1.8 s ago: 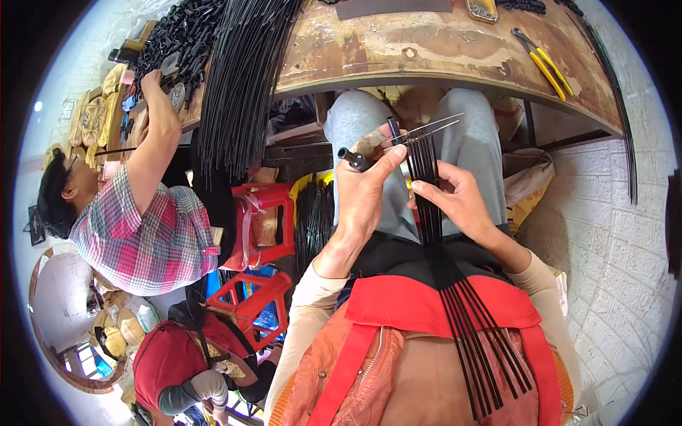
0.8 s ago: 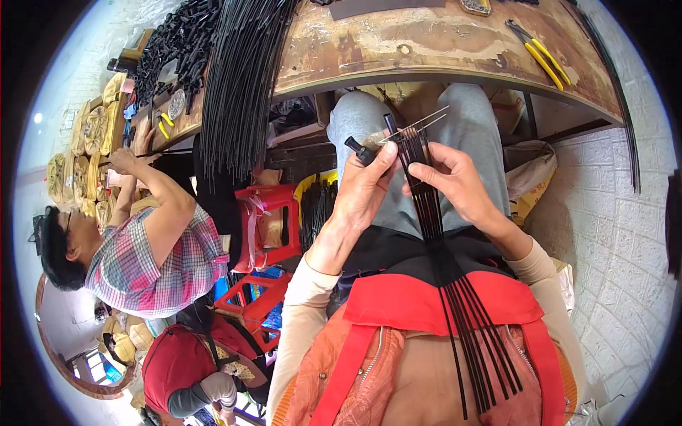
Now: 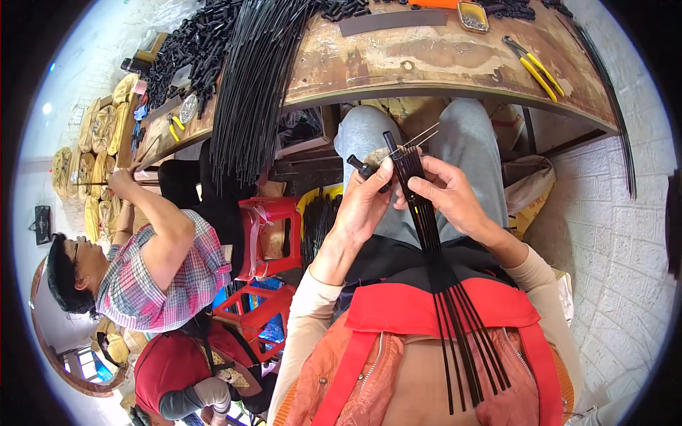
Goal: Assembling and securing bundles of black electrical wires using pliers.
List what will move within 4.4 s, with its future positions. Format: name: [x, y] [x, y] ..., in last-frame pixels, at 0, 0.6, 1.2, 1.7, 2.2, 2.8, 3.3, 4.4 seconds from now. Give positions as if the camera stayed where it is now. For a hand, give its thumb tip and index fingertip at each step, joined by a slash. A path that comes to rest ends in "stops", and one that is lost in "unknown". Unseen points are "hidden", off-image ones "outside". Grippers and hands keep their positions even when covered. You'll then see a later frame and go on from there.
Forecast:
bundle of thin black rods with tie wire: [433, 253] [433, 263] [431, 265] [430, 265] [440, 273] [450, 277] [453, 278] [452, 273]
black plastic sleeve: [361, 167] [366, 174] [375, 127] [380, 125] [399, 131] [409, 134] [413, 141] [402, 150]
left hand: [388, 160]/[407, 155] [392, 167]/[410, 155] [413, 136]/[428, 127] [389, 136]/[391, 118] [402, 148]/[395, 133] [412, 150]/[412, 127] [419, 158]/[413, 138] [412, 187]/[384, 131]
right hand: [412, 182]/[400, 173] [416, 186]/[402, 175] [412, 186]/[399, 173] [414, 185]/[401, 173] [425, 193]/[410, 175] [435, 196]/[421, 181] [441, 198]/[425, 182] [434, 200]/[418, 185]

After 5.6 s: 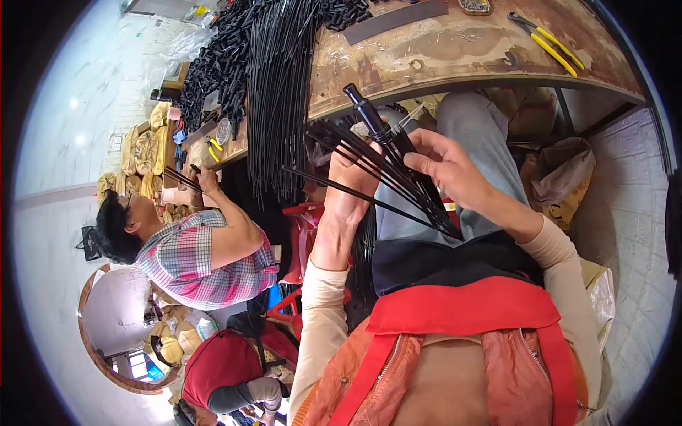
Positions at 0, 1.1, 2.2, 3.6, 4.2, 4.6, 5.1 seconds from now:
bundle of thin black rods with tie wire: [403, 179] [408, 146] [385, 164] [389, 140] [393, 143] [389, 151] [411, 131]
black plastic sleeve: [365, 110] [384, 75] [372, 112] [380, 85] [382, 96] [374, 104] [398, 90]
left hand: [378, 144]/[379, 124] [374, 118]/[388, 105] [387, 148]/[388, 137] [415, 122]/[410, 114] [413, 134]/[416, 124] [409, 136]/[412, 131] [425, 118]/[437, 128]
right hand: [405, 160]/[400, 155] [418, 136]/[410, 130] [403, 156]/[403, 146] [423, 130]/[422, 126] [420, 142]/[419, 140] [414, 147]/[393, 140] [489, 152]/[481, 143]

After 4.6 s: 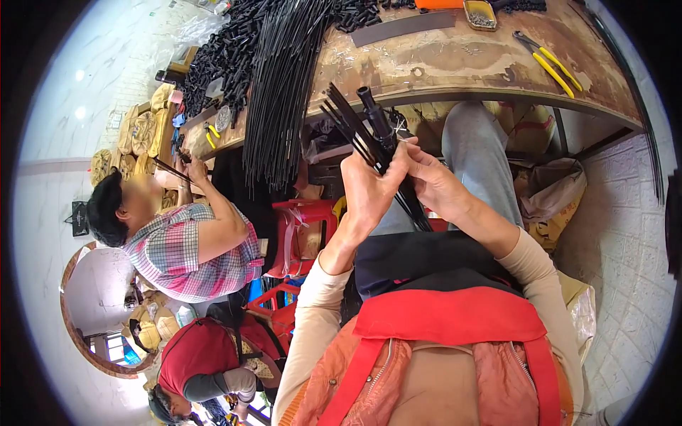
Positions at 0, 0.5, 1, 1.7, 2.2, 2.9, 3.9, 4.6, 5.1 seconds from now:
bundle of thin black rods with tie wire: [384, 160] [407, 143] [421, 144] [410, 163] [415, 161] [428, 160] [417, 154] [420, 153] [415, 154]
black plastic sleeve: [374, 113] [399, 101] [419, 120] [413, 125] [426, 130] [441, 120] [426, 121] stops
yellow-handled pliers: [549, 63] [549, 63] [549, 59] [479, 186] [483, 175] [492, 163] [485, 173] [485, 189] [488, 183]
left hand: [404, 148]/[408, 143] [423, 131]/[432, 142] [440, 147]/[441, 136] [432, 167]/[449, 148] [444, 178]/[453, 146] [455, 165]/[464, 140] [443, 161]/[458, 138] [443, 160]/[457, 151] [439, 167]/[443, 176]
right hand: [409, 158]/[389, 150] [481, 169]/[475, 160] [550, 75]/[564, 63] [498, 194]/[468, 160] [499, 206]/[479, 162] [496, 186]/[497, 148] [504, 214]/[492, 181] [477, 204]/[479, 217] [489, 184]/[492, 218]

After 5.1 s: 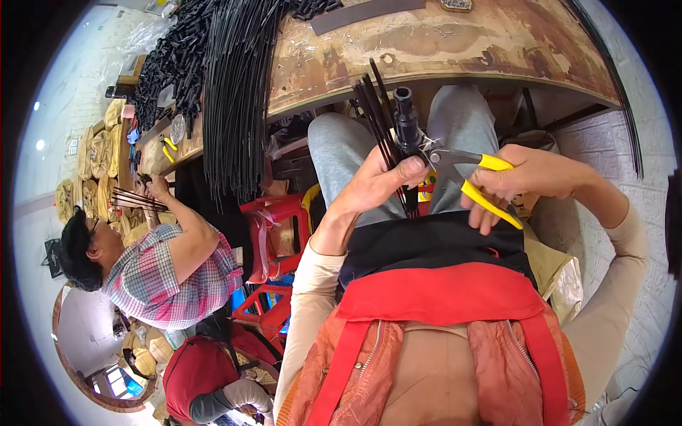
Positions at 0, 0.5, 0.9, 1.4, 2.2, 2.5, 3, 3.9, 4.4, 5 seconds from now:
bundle of thin black rods with tie wire: [392, 147] [391, 153] [391, 159] [375, 147] [379, 141] [391, 164] [385, 150] [387, 148] [388, 146] [373, 145]
black plastic sleeve: [406, 115] [403, 119] [395, 113] [378, 108] [387, 102] [395, 124] [386, 116] [391, 113] [391, 109] [371, 110]
yellow-handled pliers: [474, 174] [475, 179] [467, 155] [455, 143] [458, 128] [454, 155] [460, 138] [466, 164] [465, 164] [442, 138]
left hand: [421, 160]/[424, 167] [422, 169]/[426, 174] [419, 159]/[420, 156] [406, 145]/[406, 147] [411, 141]/[410, 142] [415, 154]/[412, 159] [411, 145]/[411, 110] [411, 139]/[418, 115] [410, 136]/[420, 118] [397, 134]/[403, 118]
right hand: [476, 175]/[478, 208] [468, 195]/[488, 214] [465, 177]/[493, 180] [479, 151]/[442, 114] [481, 148]/[453, 107] [461, 186]/[463, 140] [470, 174]/[455, 131] [463, 192]/[449, 159] [465, 185]/[447, 175] [446, 166]/[442, 132]

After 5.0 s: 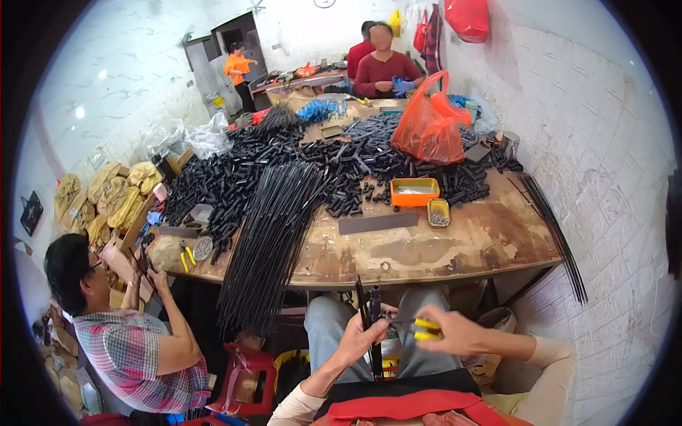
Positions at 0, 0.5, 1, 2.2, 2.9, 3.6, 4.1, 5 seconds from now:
bundle of thin black rods with tie wire: [371, 328] [369, 316] [375, 332] [372, 313] [371, 326] [380, 333] [378, 321] [366, 330]
black plastic sleeve: [375, 304] [380, 297] [383, 309] [378, 287] [376, 297] [388, 305] [382, 293] [375, 311]
yellow-handled pliers: [420, 327] [417, 336] [419, 345] [435, 236] [417, 241] [448, 221] [442, 274] [411, 311]
left hand: [390, 322]/[395, 312] [390, 316]/[385, 322] [392, 334]/[394, 336] [386, 305]/[389, 310] [384, 313]/[386, 317] [395, 325]/[398, 328] [392, 310]/[397, 310] [367, 327]/[394, 309]
right hand: [420, 345]/[420, 323] [412, 339]/[411, 349] [420, 345]/[415, 360] [436, 244]/[440, 239] [434, 241]/[432, 238] [442, 234]/[442, 231] [428, 282]/[424, 279] [395, 323]/[388, 323]

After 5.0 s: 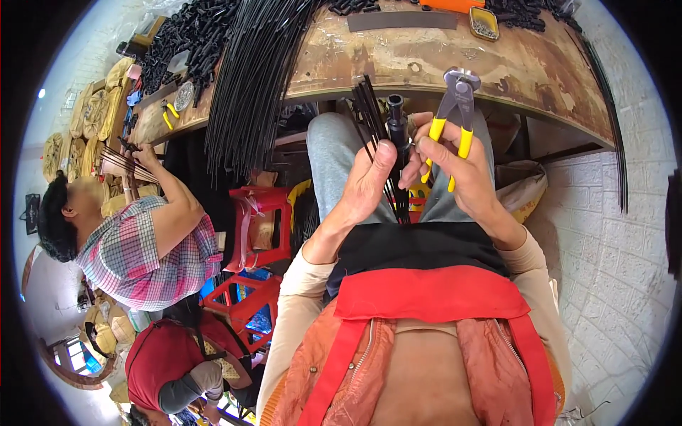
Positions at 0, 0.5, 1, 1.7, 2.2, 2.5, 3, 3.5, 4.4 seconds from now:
bundle of thin black rods with tie wire: [385, 149] [387, 147] [387, 143] [387, 131] [392, 130] [397, 133] [399, 132] [404, 121] [513, 173]
black plastic sleeve: [396, 121] [399, 122] [400, 118] [401, 105] [410, 105] [416, 109] [419, 108] [419, 80] hidden
yellow-handled pliers: [451, 126] [456, 125] [454, 122] [456, 117] [470, 162] [472, 167] [481, 161] [472, 124] [540, 93]
left hand: [386, 143]/[423, 123] [395, 140]/[425, 120] [395, 135]/[427, 120] [394, 119]/[425, 105] [402, 121]/[429, 144] [401, 128]/[434, 152] [405, 120]/[433, 147] [405, 87]/[431, 100] [393, 140]/[428, 152]
right hand: [427, 141]/[416, 140] [426, 141]/[421, 143] [426, 139]/[418, 134] [424, 127]/[425, 116] [475, 179]/[473, 172] [478, 173]/[458, 160] [484, 170]/[488, 182] [478, 134]/[481, 118] [579, 213]/[603, 185]

